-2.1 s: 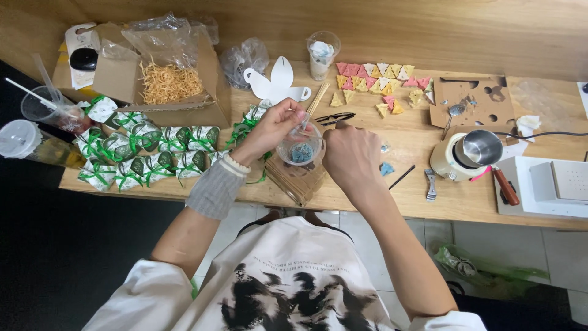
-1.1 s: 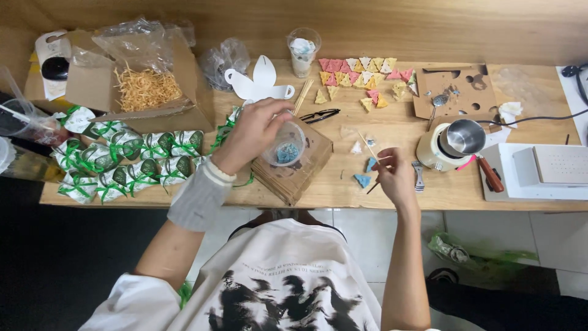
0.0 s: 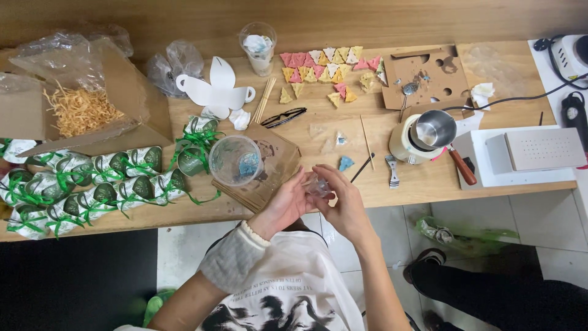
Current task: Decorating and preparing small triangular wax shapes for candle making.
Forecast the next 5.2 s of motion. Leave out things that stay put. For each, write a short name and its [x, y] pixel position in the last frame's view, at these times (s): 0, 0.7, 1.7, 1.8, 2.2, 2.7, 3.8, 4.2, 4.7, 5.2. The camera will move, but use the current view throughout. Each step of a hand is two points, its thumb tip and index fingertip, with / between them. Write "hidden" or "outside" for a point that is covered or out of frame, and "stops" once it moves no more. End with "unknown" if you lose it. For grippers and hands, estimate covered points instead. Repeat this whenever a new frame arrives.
blue wax triangle: [345, 164] [345, 164] [273, 184] [262, 187] [192, 193] [198, 191] [219, 178] [226, 166] [228, 167] [232, 167]
wooden skewer: [367, 143] [367, 143] [367, 143] [367, 143] [367, 143] [348, 153] outside outside outside outside
small clear triangular mold: [318, 187] hidden hidden hidden hidden [353, 159] stops
left hand: [300, 168]/[323, 176] [261, 219]/[268, 220] [262, 195]/[268, 166] [253, 198]/[258, 170] [182, 201]/[189, 178] [187, 196]/[194, 179] [203, 176]/[214, 163] [214, 164]/[220, 153] [219, 166]/[224, 156] [225, 167]/[228, 156]
right hand: [313, 199]/[316, 169] [365, 149]/[373, 136] [261, 213]/[279, 164] [271, 208]/[286, 162] [378, 154]/[378, 153] [367, 157]/[381, 147] [268, 188]/[265, 184] [254, 178]/[255, 177] [256, 181]/[254, 179] [262, 178]/[261, 179]

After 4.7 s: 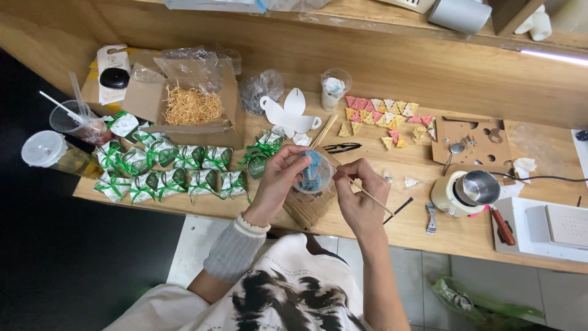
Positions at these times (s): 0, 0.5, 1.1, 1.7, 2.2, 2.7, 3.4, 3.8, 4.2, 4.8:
wooden skewer: [365, 191] [370, 194] [360, 188] [346, 187] [354, 183] [353, 180] [352, 177] [342, 179] [340, 179] [343, 183]
right hand: [343, 174]/[341, 172] [346, 173]/[343, 175] [347, 174]/[344, 175] [343, 172]/[343, 177] [347, 171]/[346, 175] [341, 170]/[336, 170] [341, 170]/[337, 170] [337, 174]/[332, 173] [336, 174]/[332, 173] [332, 177]/[329, 178]

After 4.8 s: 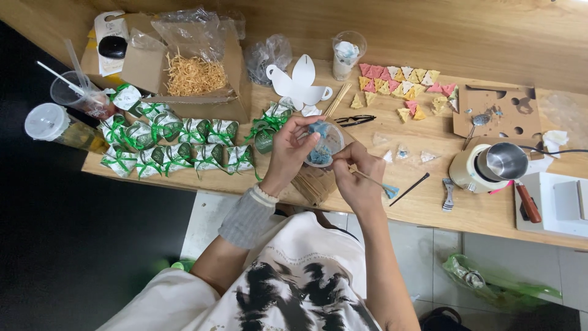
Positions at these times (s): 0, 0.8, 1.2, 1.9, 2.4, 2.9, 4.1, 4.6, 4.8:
wooden skewer: [358, 173] [361, 170] [360, 167] [388, 159] [365, 170] [361, 173] [365, 172] [356, 167] [357, 165]
left hand: [318, 136]/[316, 122] [317, 137]/[315, 122] [313, 133]/[312, 120] [305, 126]/[317, 120] stops
right hand: [341, 156]/[338, 157] [342, 155]/[337, 157] [343, 154]/[337, 157] [357, 138]/[357, 138] [338, 138]/[341, 138] [335, 143]/[336, 144] [340, 140]/[343, 143] [332, 144]/[332, 145] [334, 143]/[333, 145]

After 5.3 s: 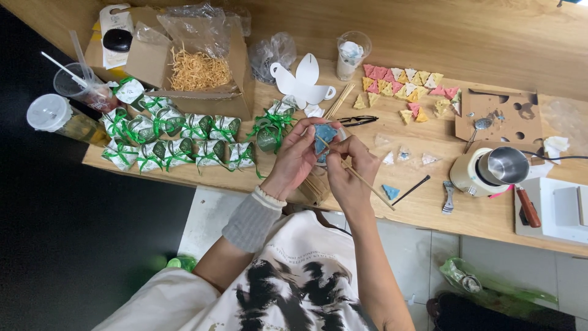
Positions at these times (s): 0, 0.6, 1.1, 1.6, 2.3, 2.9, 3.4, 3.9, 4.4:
blue wax triangle: [324, 136] [325, 135] [323, 131] [326, 131] [322, 137] [323, 130] [307, 137] [314, 138] [321, 134]
wooden skewer: [356, 173] [358, 171] [358, 177] [360, 174] [378, 162] [432, 152] [403, 155] stops
thin black brush: [411, 190] [411, 190] [411, 190] [411, 190] [411, 190] [411, 190] [416, 189] [455, 177] hidden
left hand: [311, 128]/[323, 123] [311, 126]/[321, 121] [309, 122]/[320, 117] [316, 124]/[326, 119] [327, 136]/[330, 130] [320, 130]/[324, 124] [297, 134]/[304, 121] [312, 126]/[321, 121] [323, 140]/[332, 112]
right hand: [335, 150]/[336, 152] [338, 150]/[337, 152] [337, 155]/[337, 157] [337, 154]/[337, 156] [370, 158]/[367, 156] [413, 156]/[407, 167] [404, 193]/[409, 198] [422, 169]/[416, 162] [395, 146]/[380, 150]

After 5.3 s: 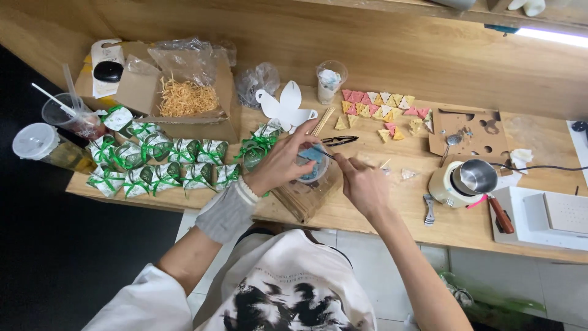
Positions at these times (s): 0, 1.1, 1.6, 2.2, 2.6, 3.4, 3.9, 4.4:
blue wax triangle: [311, 154] [300, 148] [303, 149] [309, 144] [311, 143] [308, 140] stops
thin black brush: [331, 156] [339, 162] [353, 163] [350, 162] [339, 158] [351, 154] [352, 150] [367, 149]
left hand: [314, 165]/[316, 117] [300, 138]/[305, 142] [302, 143]/[311, 136] [301, 142]/[315, 136] [303, 142]/[316, 136] [299, 142]/[313, 135] [302, 141]/[314, 134] [299, 138]/[310, 131]
right hand: [354, 164]/[345, 149] [338, 161]/[339, 156] [341, 163]/[339, 161] [333, 165]/[331, 163] [324, 160]/[322, 157] [330, 152]/[330, 154] [331, 145]/[331, 147] [340, 142]/[338, 144]

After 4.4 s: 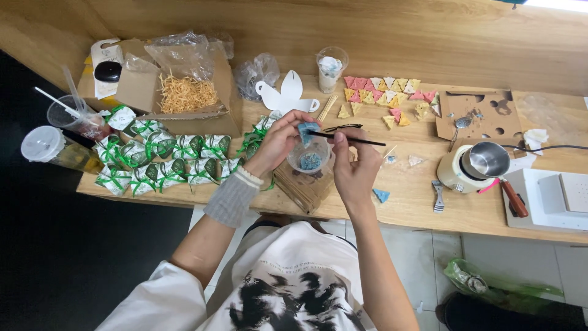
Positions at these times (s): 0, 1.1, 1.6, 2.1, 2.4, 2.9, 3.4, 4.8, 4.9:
thin black brush: [345, 138] [334, 148] [330, 148] [349, 150] [336, 150] [338, 146] [345, 144] [351, 141] [354, 145]
left hand: [298, 130]/[309, 122] [298, 129]/[306, 120] [299, 132]/[308, 124] [298, 135]/[314, 123] [298, 130]/[313, 122] [304, 133]/[316, 124] [305, 138]/[316, 129] stops
right hand: [338, 132]/[336, 134] [328, 144]/[326, 146] [322, 144]/[323, 146] [338, 145]/[336, 147] [329, 146]/[329, 145] [332, 143]/[332, 142] [339, 139]/[338, 140] [343, 134]/[342, 141] [349, 139]/[348, 142]

